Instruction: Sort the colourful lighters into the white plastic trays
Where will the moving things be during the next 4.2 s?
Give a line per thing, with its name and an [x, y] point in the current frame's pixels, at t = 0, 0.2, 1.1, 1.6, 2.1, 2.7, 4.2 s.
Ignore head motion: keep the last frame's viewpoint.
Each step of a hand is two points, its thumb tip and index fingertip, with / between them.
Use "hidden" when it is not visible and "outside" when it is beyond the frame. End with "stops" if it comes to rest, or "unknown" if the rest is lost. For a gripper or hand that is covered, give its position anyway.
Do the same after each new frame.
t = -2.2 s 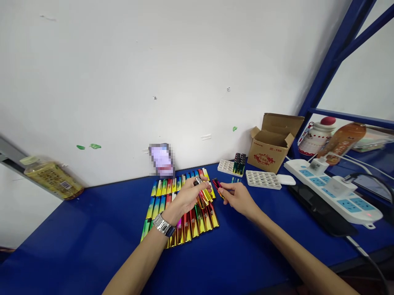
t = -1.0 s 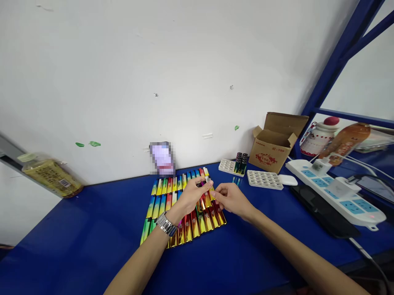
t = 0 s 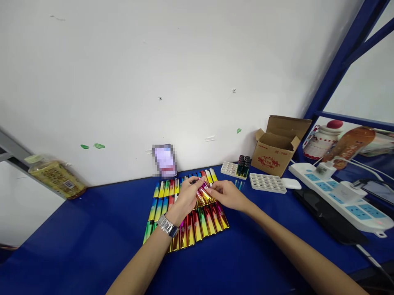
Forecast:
pink and gold lighter: [209, 192] [211, 191] [219, 191] stops
magenta and gold lighter: hidden hidden hidden hidden [209, 196] [221, 174] hidden
left hand: [208, 176]/[204, 179] [211, 178]/[210, 181] [211, 179]/[209, 180] [207, 173]/[205, 180] [211, 185]/[209, 179] [212, 178]/[211, 176] [247, 171]/[250, 158]
right hand: [209, 186]/[214, 196] [210, 193]/[212, 200] [218, 186]/[219, 195] [227, 201]/[237, 218] [229, 204]/[234, 219] [223, 174]/[225, 183] [241, 173]/[250, 155]

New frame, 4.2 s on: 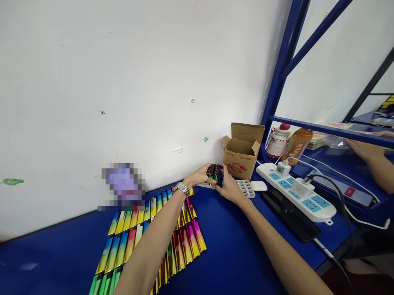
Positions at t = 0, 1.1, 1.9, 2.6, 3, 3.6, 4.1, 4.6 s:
bunch of pink, green and gold lighters: [212, 174] [202, 176] [176, 193] [155, 213] [156, 213] [160, 215] [170, 227] [176, 237]
red and gold lighter: hidden hidden hidden [199, 195] [205, 204] [199, 207] stops
left hand: [218, 183]/[220, 168] [204, 172]/[200, 166] [179, 191]/[176, 188] [155, 207]/[149, 196] [156, 207]/[151, 195] [159, 210]/[154, 197] [172, 221]/[170, 203] [180, 226]/[180, 207]
right hand: [214, 185]/[221, 164] [214, 185]/[220, 167] [203, 174]/[203, 173] [196, 192]/[195, 198] [204, 204]/[205, 203] [200, 207]/[203, 211] [195, 204]/[201, 209] [189, 219]/[187, 219]

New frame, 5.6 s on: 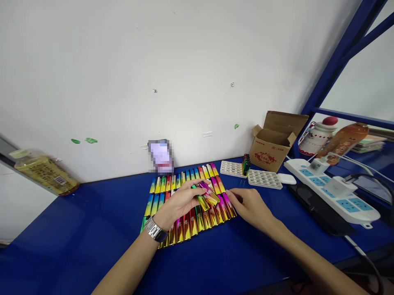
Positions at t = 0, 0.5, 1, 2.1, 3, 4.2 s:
bunch of pink, green and gold lighters: [206, 195] [206, 195] [203, 193] [131, 193] [138, 194] hidden
left hand: [207, 190]/[208, 178] [213, 190]/[213, 178] [204, 184]/[202, 176] [148, 180]/[140, 185] [152, 181]/[146, 185] [143, 202]/[137, 196]
right hand: [226, 193]/[232, 208] [212, 192]/[212, 194] [207, 188]/[204, 195] unknown

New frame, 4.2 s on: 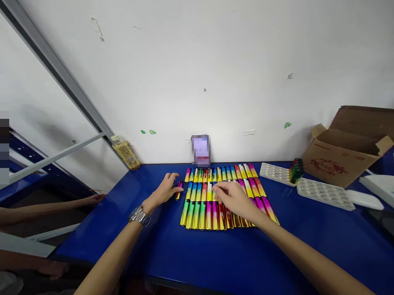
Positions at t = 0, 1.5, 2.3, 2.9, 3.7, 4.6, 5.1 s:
green and gold lighter: hidden [174, 203] [175, 204] [179, 214] [179, 209] stops
bunch of green, red and gold lighters: [296, 170] [296, 170] [296, 170] [296, 170] [296, 170] [291, 169] [300, 159]
left hand: [184, 186]/[180, 180] [179, 196]/[174, 183] [175, 203]/[177, 202] [179, 210]/[176, 217] [200, 145]/[199, 150] [286, 180]/[279, 176] [280, 180]/[279, 177]
right hand: [213, 188]/[216, 200] [216, 191]/[219, 204] [216, 192]/[220, 204] [218, 192]/[220, 203] [262, 178]/[260, 186] [287, 161]/[283, 164] [297, 150]/[293, 153]

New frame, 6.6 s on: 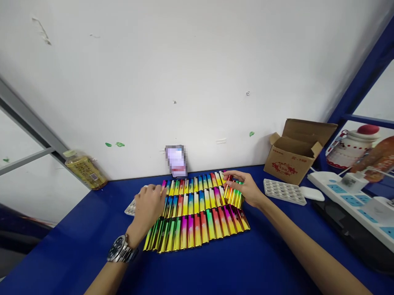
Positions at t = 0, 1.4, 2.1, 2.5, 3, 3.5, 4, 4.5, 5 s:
white plastic tray: [134, 206] [144, 199] stops
bunch of green, red and gold lighters: [233, 193] [258, 183] [253, 187] [257, 186] [259, 185] [259, 186] [258, 190] [258, 190] [265, 190]
red and gold lighter: hidden hidden [249, 184] [246, 187] [246, 192] [244, 194] [244, 193] stops
green and gold lighter: hidden hidden hidden hidden hidden hidden hidden [251, 189] [251, 201]
left hand: [166, 189]/[163, 194] [245, 182]/[239, 172] [251, 180]/[243, 184] [247, 189]/[243, 192] [245, 192]/[242, 195] [251, 204]/[245, 180] [248, 200]/[242, 189] [248, 188]/[250, 192] [255, 200]/[256, 190]
right hand: [226, 182]/[223, 175] [251, 168]/[255, 168] [246, 172]/[248, 168] [251, 170]/[253, 168] [254, 169]/[256, 168] [254, 169]/[256, 168] [250, 171]/[251, 169] [251, 173]/[250, 167] [257, 172]/[255, 164]

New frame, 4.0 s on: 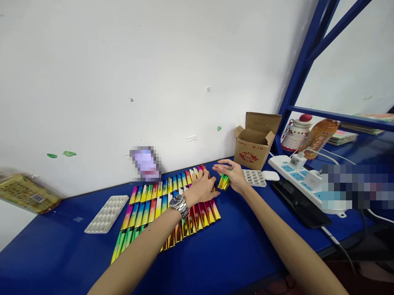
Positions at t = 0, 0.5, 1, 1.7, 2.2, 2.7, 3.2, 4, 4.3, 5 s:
bunch of green, red and gold lighters: [224, 182] [224, 182] [230, 181] [232, 179] [233, 178] [232, 179] [232, 179] [231, 180] [230, 181] [220, 183]
green and gold lighter: hidden [220, 182] [221, 193] [232, 189] [234, 202] [230, 206] [229, 205] [221, 204] stops
left hand: [220, 193]/[215, 183] [217, 181]/[220, 185] [224, 191]/[225, 182] [228, 199]/[228, 195] [239, 219]/[242, 208] [245, 230]/[242, 213] [236, 217]/[242, 206] [230, 219]/[231, 212] [227, 220]/[229, 212] [201, 218]/[203, 211]
right hand: [218, 166]/[220, 163] [218, 168]/[218, 161] [223, 165]/[222, 158] [227, 162]/[228, 157] [227, 161]/[229, 157] [225, 163]/[227, 157] [225, 163]/[227, 158] [225, 163]/[227, 158] [224, 164]/[226, 159] [208, 176]/[208, 166]

